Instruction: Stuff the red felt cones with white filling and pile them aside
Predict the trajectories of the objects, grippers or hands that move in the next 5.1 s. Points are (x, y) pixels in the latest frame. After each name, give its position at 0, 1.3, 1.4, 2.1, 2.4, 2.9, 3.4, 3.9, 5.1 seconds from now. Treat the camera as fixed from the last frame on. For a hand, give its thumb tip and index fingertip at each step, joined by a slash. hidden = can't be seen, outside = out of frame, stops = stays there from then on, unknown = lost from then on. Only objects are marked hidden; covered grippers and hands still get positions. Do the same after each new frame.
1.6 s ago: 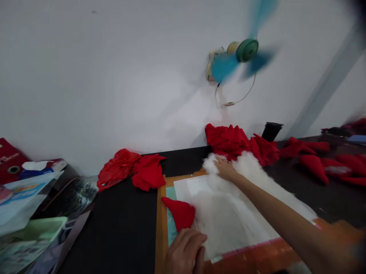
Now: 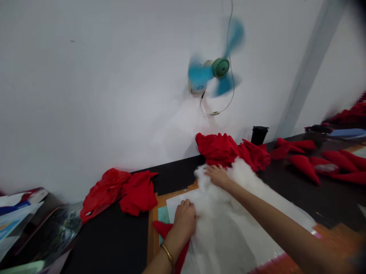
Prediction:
wad of white filling: (207, 209) (183, 196) (177, 196) (188, 204) (176, 206) (181, 207) (202, 228) (204, 233) (212, 227)
left hand: (194, 216)/(196, 213) (177, 203)/(179, 187) (172, 201)/(173, 187) (188, 213)/(185, 191) (176, 208)/(176, 200) (177, 217)/(171, 193) (191, 227)/(191, 223) (202, 225)/(198, 217) unknown
right hand: (210, 177)/(203, 176) (199, 203)/(191, 191) (195, 195)/(188, 194) (196, 206)/(188, 198) (202, 190)/(201, 190) (194, 212)/(190, 188) (207, 218)/(211, 218) (213, 230)/(205, 220) (213, 222)/(210, 218)

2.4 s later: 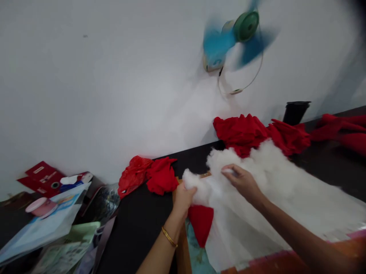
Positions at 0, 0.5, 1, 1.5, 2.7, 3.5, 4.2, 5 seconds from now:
wad of white filling: (197, 187) (201, 189) (224, 207) (229, 212) (238, 207) (233, 210) (233, 207) (230, 207)
left hand: (197, 189)/(196, 182) (199, 197)/(192, 176) (213, 206)/(213, 203) (225, 205)/(220, 198) unknown
right hand: (223, 174)/(222, 173) (216, 193)/(211, 171) (230, 200)/(234, 199) (236, 210)/(228, 202) (236, 203)/(233, 200) (245, 199)/(246, 199) (231, 201)/(230, 205) (236, 190)/(235, 195)

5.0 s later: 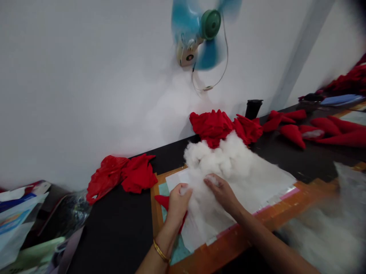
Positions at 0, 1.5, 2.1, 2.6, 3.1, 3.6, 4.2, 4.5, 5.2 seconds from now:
wad of white filling: (200, 194) (204, 195) (207, 195) (207, 194) (208, 196) (207, 190) (206, 191) (204, 192) (210, 200)
left hand: (192, 189)/(190, 188) (196, 199)/(194, 176) (196, 191)/(199, 192) (200, 184)/(200, 185) (201, 186)/(202, 185) (204, 187)/(203, 183) (201, 187)/(201, 191) (193, 182)/(194, 184) (204, 190)/(205, 193)
right hand: (206, 178)/(206, 183) (216, 191)/(214, 176) (218, 193)/(214, 190) (218, 193)/(213, 188) (211, 190)/(209, 187) (210, 193)/(208, 182) (215, 190)/(211, 183) (221, 183)/(220, 182) (220, 188)/(217, 185)

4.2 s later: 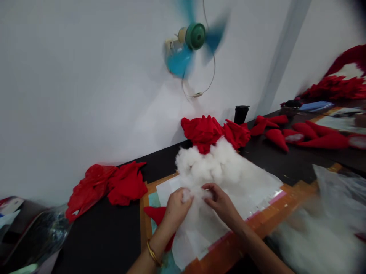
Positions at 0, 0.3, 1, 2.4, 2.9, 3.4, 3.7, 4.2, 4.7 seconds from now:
wad of white filling: (197, 200) (195, 201) (202, 209) (203, 213) (205, 214) (201, 215) (195, 213) (195, 217) (198, 212)
left hand: (192, 196)/(192, 200) (184, 191)/(185, 193) (195, 199)/(196, 202) (192, 217)/(198, 212) (191, 220)/(195, 216) (191, 222)/(197, 209) (180, 224)/(183, 211) (181, 230)/(184, 220) (184, 229)/(187, 223)
right hand: (207, 198)/(203, 191) (212, 190)/(212, 189) (211, 196)/(209, 193) (218, 216)/(206, 209) (214, 205)/(210, 192) (214, 218)/(203, 204) (209, 227)/(200, 202) (209, 220)/(197, 211) (210, 224)/(202, 199)

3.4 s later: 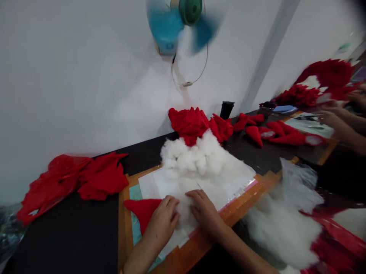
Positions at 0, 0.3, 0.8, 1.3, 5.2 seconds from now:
red felt cone: (143, 211) (143, 211) (143, 211) (143, 211) (158, 217)
left hand: (174, 214)/(182, 201) (163, 218)/(167, 204) (164, 223)/(168, 213) (167, 222)/(171, 216) (170, 216)/(161, 203)
right hand: (198, 209)/(188, 196) (193, 218)/(185, 195) (193, 211)/(181, 203) (193, 215)/(187, 191) (164, 224)/(158, 217)

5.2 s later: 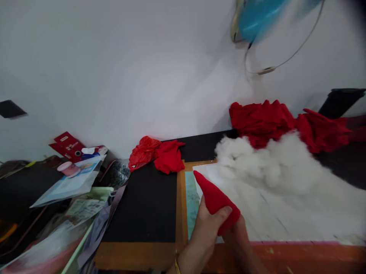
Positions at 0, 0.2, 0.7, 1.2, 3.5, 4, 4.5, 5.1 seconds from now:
red felt cone: (218, 200) (208, 197) (204, 192) (208, 201) (217, 218) (207, 206) (203, 199) (203, 209)
wad of white filling: hidden (221, 221) hidden hidden hidden hidden (215, 200) (213, 202)
left hand: (226, 206)/(216, 191) (212, 193)/(207, 187) (206, 188)/(205, 186) (205, 191)/(208, 190) (215, 196)/(207, 189) (200, 186)/(201, 185) (196, 185)/(198, 185) (201, 188)/(202, 186)
right hand: (216, 210)/(210, 202) (215, 213)/(209, 199) (212, 219)/(204, 207) (214, 220)/(203, 215) (211, 229)/(201, 221) (219, 225)/(210, 209) (223, 221)/(212, 202) (209, 223)/(198, 221)

